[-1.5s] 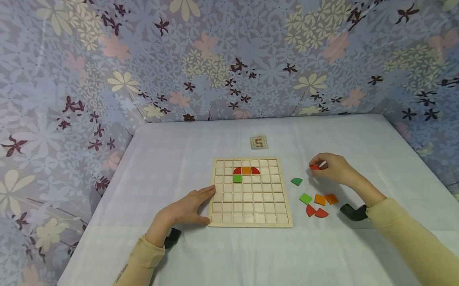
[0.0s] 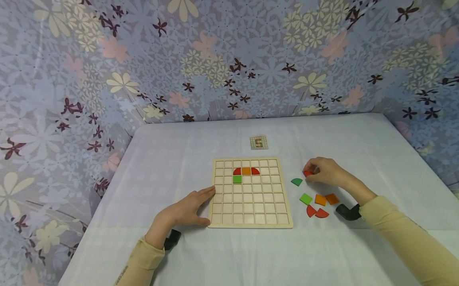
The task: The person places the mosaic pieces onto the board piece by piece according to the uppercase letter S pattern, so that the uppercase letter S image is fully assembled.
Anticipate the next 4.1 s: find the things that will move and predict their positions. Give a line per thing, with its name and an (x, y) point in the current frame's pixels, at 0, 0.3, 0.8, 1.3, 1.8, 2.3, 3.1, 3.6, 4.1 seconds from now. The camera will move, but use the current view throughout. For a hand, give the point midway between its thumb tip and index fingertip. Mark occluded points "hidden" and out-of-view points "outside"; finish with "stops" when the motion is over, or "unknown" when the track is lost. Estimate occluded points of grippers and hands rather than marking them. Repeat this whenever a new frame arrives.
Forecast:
red quarter-circle mosaic piece: (307, 172) (303, 169) (282, 167) (256, 172) (241, 181) (237, 184) stops
right hand: (310, 175) (304, 171) (285, 168) (261, 172) (245, 181) (241, 185) (240, 188) (239, 181) (240, 186)

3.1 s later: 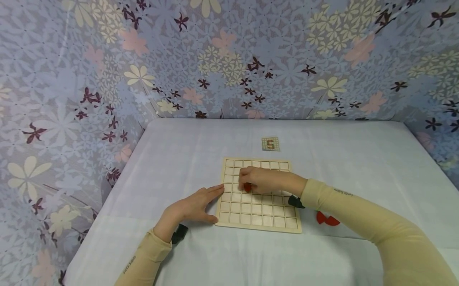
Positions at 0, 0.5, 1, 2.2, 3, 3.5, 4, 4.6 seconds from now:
right hand: (250, 189) (250, 182) (251, 187) (320, 129) (353, 182) (352, 210) (350, 210) (353, 201)

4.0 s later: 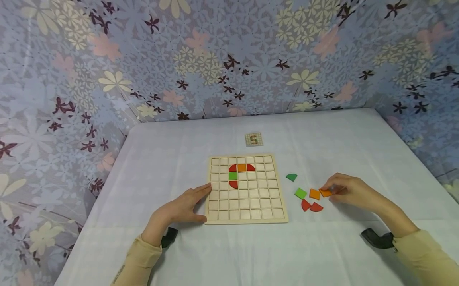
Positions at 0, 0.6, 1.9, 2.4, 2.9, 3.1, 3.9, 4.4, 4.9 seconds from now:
orange square mosaic piece: (326, 192) (326, 185) (251, 171) (244, 178) (242, 183) stops
right hand: (329, 195) (331, 186) (257, 171) (248, 179) (245, 184) (245, 184) (265, 150) (287, 149) (300, 156)

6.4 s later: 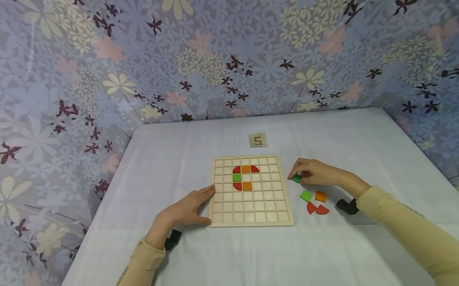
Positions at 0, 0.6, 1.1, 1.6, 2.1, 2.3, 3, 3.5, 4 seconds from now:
dark green quarter-circle mosaic piece: (296, 178) (297, 171) (288, 164) (266, 169) (257, 178) (255, 183) (256, 187) stops
right hand: (298, 181) (300, 173) (291, 165) (270, 169) (261, 178) (259, 185) (259, 188) (260, 183) (285, 159)

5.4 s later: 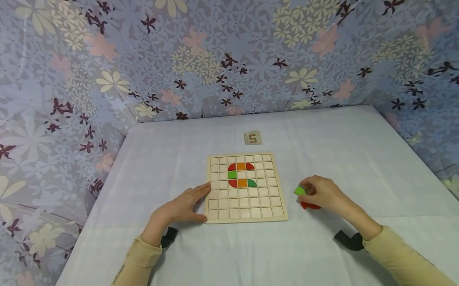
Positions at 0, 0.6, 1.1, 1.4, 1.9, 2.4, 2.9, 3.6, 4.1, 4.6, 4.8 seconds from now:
light green square mosaic piece: (300, 191) (299, 191) (300, 173) (293, 162) (268, 167) (255, 178) (253, 191) stops
right hand: (303, 192) (303, 191) (304, 174) (296, 163) (273, 168) (259, 178) (258, 191) (256, 194) (258, 183) (295, 167) (309, 171)

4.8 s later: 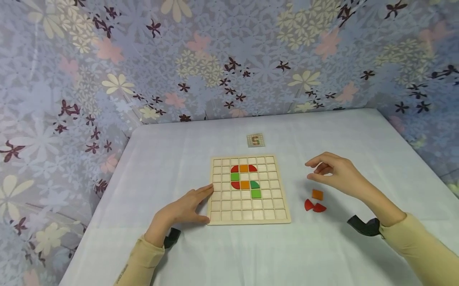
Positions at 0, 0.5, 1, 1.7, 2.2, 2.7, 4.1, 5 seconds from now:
red quarter-circle mosaic piece: (319, 208) (319, 208) (319, 208) (318, 207) (316, 190) (289, 186) (256, 203) (255, 204)
right hand: (311, 172) (326, 197) (322, 208) (320, 209) (317, 192) (292, 187) (259, 206) (258, 206)

